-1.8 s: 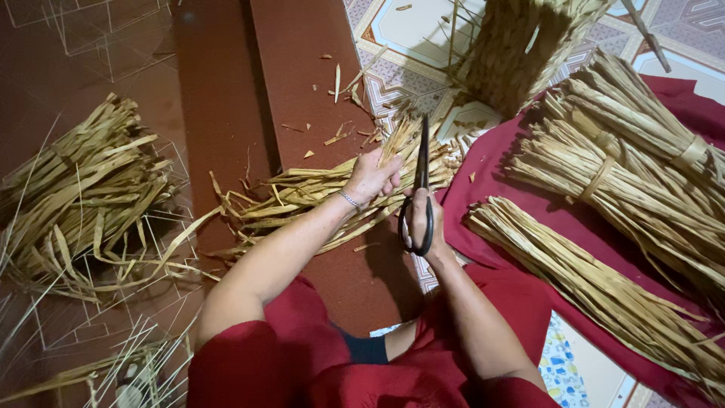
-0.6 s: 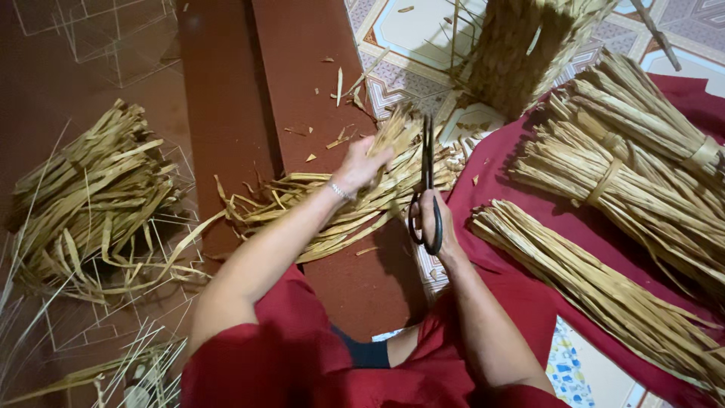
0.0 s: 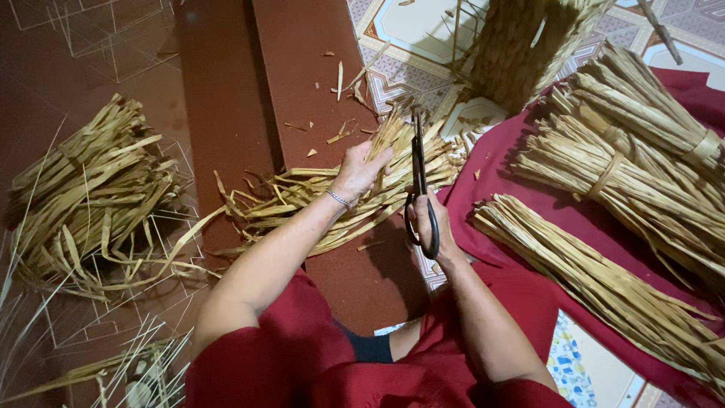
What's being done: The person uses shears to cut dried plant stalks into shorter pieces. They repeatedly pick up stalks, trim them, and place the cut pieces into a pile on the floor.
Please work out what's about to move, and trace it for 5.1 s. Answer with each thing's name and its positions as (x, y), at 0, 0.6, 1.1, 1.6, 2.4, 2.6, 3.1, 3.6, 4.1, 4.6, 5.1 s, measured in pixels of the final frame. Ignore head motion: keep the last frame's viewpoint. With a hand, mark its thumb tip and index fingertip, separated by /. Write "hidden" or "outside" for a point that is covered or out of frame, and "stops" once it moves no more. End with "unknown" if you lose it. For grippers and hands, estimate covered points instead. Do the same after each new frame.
handful of dried stalks: (356, 181) (355, 171) (355, 152) (354, 155) (361, 180) (362, 180) (359, 178) (364, 156) (364, 152) (357, 178) (357, 180)
left hand: (390, 151)/(392, 154) (382, 148)/(381, 151) (382, 132)/(371, 124) (378, 132)/(376, 133) (395, 154)/(393, 148) (396, 156)/(395, 150) (386, 147)/(386, 148) (390, 135)/(386, 133) (389, 130)/(383, 123) (391, 157)/(393, 162) (392, 161)/(394, 167)
right hand: (420, 195)/(409, 194) (435, 186)/(418, 191) (426, 182)/(406, 208) (419, 188)/(406, 208) (414, 195)/(404, 192) (414, 192)/(406, 197) (424, 186)/(414, 194) (420, 184)/(400, 209) (421, 185)/(412, 199) (421, 192)/(413, 190) (420, 193)/(415, 195)

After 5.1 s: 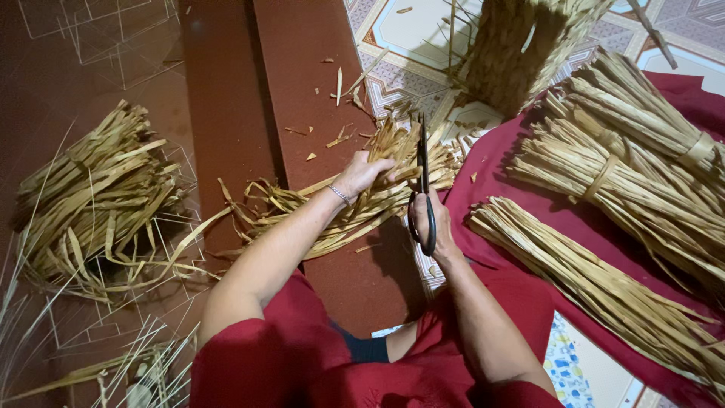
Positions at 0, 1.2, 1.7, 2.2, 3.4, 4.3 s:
black metal shears: (424, 190) (435, 184) (464, 175) (462, 175) (416, 190) (415, 191)
handful of dried stalks: (358, 181) (366, 186) (371, 192) (370, 192) (358, 174) (357, 177)
left hand: (393, 162)/(395, 168) (401, 181)/(398, 163) (410, 191)/(410, 178) (409, 191)/(408, 180) (395, 152)/(392, 152) (394, 152)/(396, 156)
right hand: (421, 194)/(416, 196) (415, 190)/(420, 186) (430, 183)/(446, 170) (428, 186)/(444, 167) (414, 198)/(411, 186) (408, 197)/(412, 190)

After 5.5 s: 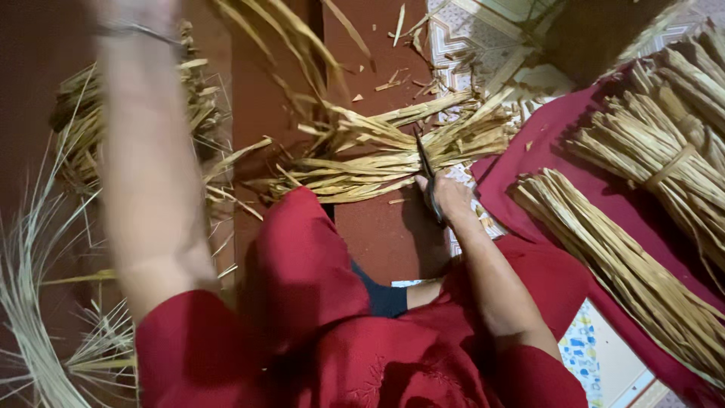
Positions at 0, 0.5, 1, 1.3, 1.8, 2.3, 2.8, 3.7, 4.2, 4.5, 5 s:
black metal shears: (429, 179) (430, 177) (452, 168) (460, 172) (459, 167) (462, 155) (455, 158) (452, 158) (458, 165) (456, 163) (459, 156)
handful of dried stalks: hidden hidden (314, 77) (394, 114) (397, 124) (393, 113) (394, 132) (396, 138) (400, 104) (405, 114) (398, 112)
right hand: (419, 178)/(441, 181) (419, 176)/(439, 181) (455, 156)/(440, 176) (471, 151)/(444, 175) (466, 151)/(443, 172) (470, 158)/(447, 157) (458, 164)/(441, 157) (454, 158)/(439, 159) (473, 150)/(439, 169) (469, 150)/(437, 168) (461, 155)/(447, 167)

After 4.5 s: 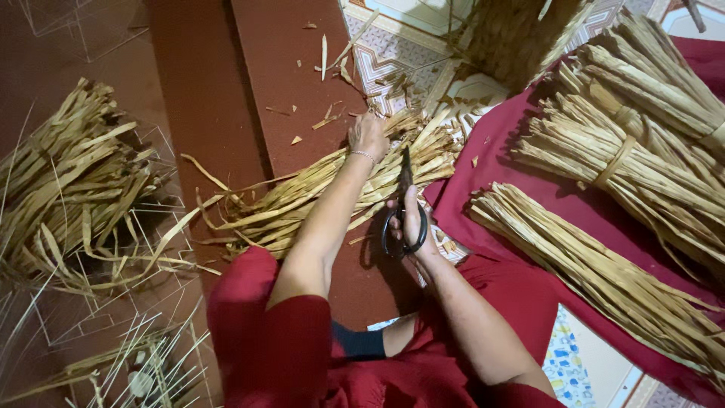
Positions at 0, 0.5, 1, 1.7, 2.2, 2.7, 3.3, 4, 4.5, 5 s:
black metal shears: (404, 202) (404, 194) (403, 194) (399, 190) (404, 187) stops
handful of dried stalks: (351, 154) (338, 160) (340, 178) (283, 141) (261, 140) (231, 137) (185, 124) (393, 186) (390, 209) (376, 188)
left hand: (382, 137)/(383, 127) (374, 142)/(369, 136) (379, 165)/(376, 161) (312, 110)/(300, 95) unknown
right hand: (413, 188)/(388, 207) (404, 197)/(396, 207) (399, 202)/(390, 204) (392, 212)/(410, 195) (400, 222)/(412, 194) (242, 254)/(259, 153) (303, 180)/(305, 155) (451, 198)/(460, 188) (413, 209)/(411, 196) (437, 211)/(456, 186)

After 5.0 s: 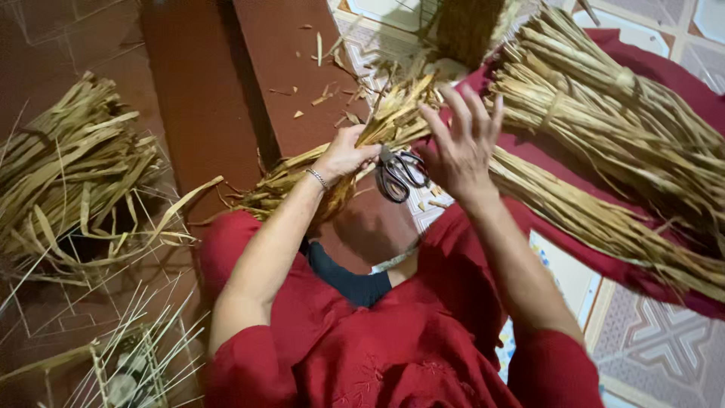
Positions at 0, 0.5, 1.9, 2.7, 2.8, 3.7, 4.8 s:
black metal shears: (390, 161) (387, 166) (405, 157) (408, 152) (411, 152) (413, 158) (421, 157)
handful of dried stalks: (357, 153) (345, 139) (331, 143) (335, 148) (336, 148) (334, 142) (338, 157)
left hand: (379, 149)/(381, 141) (370, 118)/(373, 117) (349, 111)/(347, 137) (355, 119)/(353, 139) (356, 121)/(355, 139) (355, 122)/(352, 124) (347, 146)/(356, 121)
right hand: (414, 145)/(428, 112) (401, 186)/(403, 169) (394, 185)/(410, 149) (395, 182)/(416, 143) (397, 180)/(418, 142) (407, 178)/(411, 154) (412, 178)/(424, 148)

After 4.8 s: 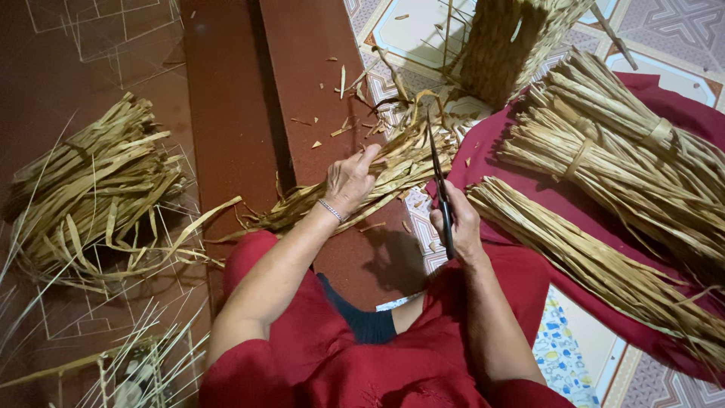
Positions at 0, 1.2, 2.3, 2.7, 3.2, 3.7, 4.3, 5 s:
black metal shears: (441, 187) (430, 197) (422, 193) (416, 184) (412, 203) (450, 199) (440, 200) (461, 194)
handful of dried stalks: (357, 181) (330, 153) (322, 149) (334, 166) (328, 162) (325, 172) (317, 190) (314, 189)
left hand: (367, 171)/(378, 147) (348, 139)/(348, 143) (336, 137)/(340, 142) (357, 156)/(356, 163) (349, 153)/(351, 156) (349, 169)/(354, 155) (344, 195)/(355, 173) (332, 191)/(343, 176)
right hand: (429, 210)/(444, 179) (442, 212)/(418, 193) (415, 205)/(426, 188) (404, 199)/(425, 176) (404, 219)/(414, 204) (483, 215)/(428, 199) (477, 210)/(419, 204) (462, 220)/(450, 187)

